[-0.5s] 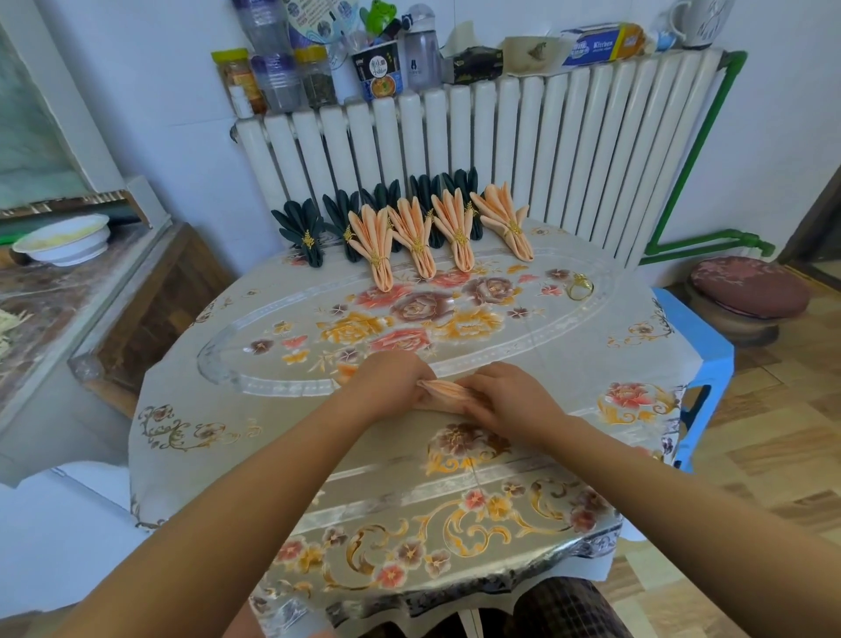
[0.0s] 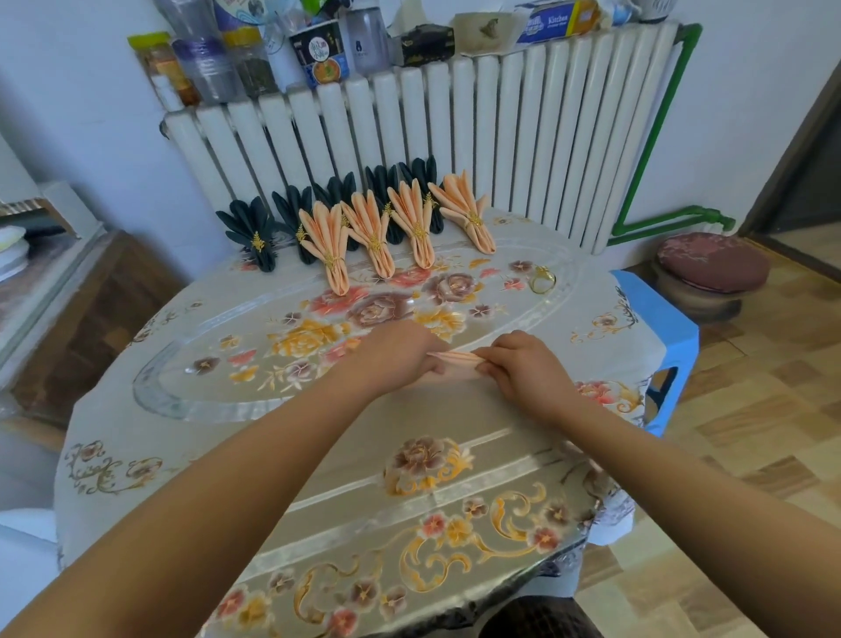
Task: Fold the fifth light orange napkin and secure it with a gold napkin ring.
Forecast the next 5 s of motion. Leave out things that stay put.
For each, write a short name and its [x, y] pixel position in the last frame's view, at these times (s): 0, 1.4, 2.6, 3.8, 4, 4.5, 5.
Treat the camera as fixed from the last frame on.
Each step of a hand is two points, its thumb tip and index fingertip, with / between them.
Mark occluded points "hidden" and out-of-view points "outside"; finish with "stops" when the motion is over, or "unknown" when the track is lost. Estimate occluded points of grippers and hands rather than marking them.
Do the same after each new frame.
light orange cloth napkin: [451, 362] [446, 319] [386, 386] [382, 396] [382, 399] [381, 401] [384, 427]
gold napkin ring: [541, 279] [533, 299] [508, 380] [414, 406] [414, 411] [404, 436] [394, 443]
left hand: [440, 357]/[447, 357] [442, 313]/[439, 314] [383, 379]/[379, 383] [386, 398]/[408, 358] [388, 401]/[409, 361] [370, 402]/[339, 347] [368, 388]/[346, 397]
right hand: [481, 360]/[474, 357] [546, 292]/[541, 298] [499, 397]/[496, 358] [400, 433]/[410, 390] [397, 435]/[412, 400] [381, 439]/[416, 425] [371, 387]/[387, 389]

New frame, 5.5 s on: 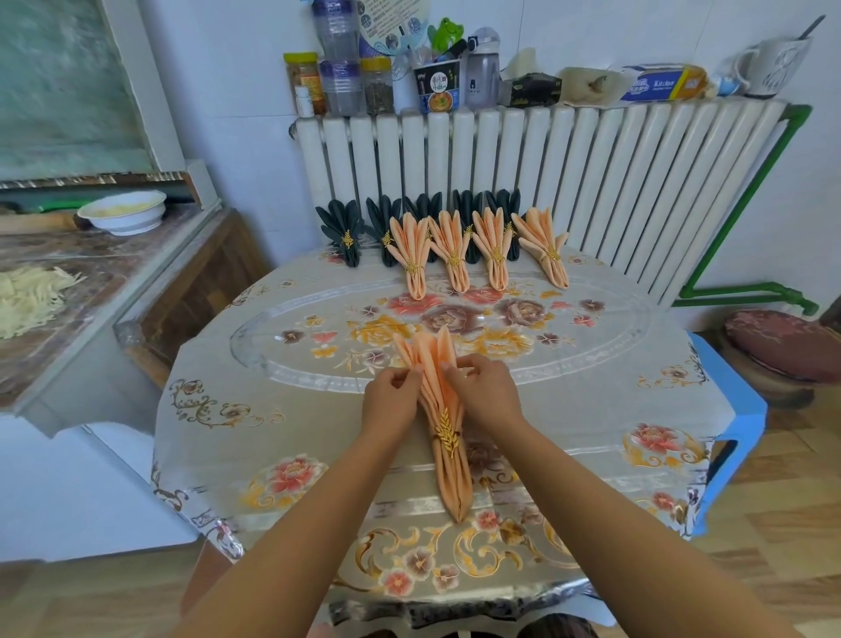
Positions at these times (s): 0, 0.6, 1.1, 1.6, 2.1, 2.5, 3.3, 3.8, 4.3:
light orange cloth napkin: [442, 416] [443, 413] [443, 412] [444, 417] [442, 414] [437, 410] [429, 409] [410, 389] [376, 278]
gold napkin ring: [447, 435] [445, 432] [446, 432] [447, 437] [443, 435] [437, 431] [431, 427] [413, 405] [377, 295]
left hand: [414, 361]/[417, 373] [387, 365]/[396, 382] [401, 354]/[398, 363] [438, 326]/[440, 331] [436, 331]/[448, 330] [426, 325]/[432, 320] [412, 402]/[414, 416] [387, 385]/[389, 393] [359, 278]/[363, 285]
right hand: [441, 357]/[452, 357] [495, 370]/[494, 379] [473, 338]/[482, 318] [459, 330]/[451, 330] [460, 327]/[453, 318] [473, 330]/[463, 326] [444, 397]/[443, 420] [423, 383]/[421, 389] [389, 273]/[387, 278]

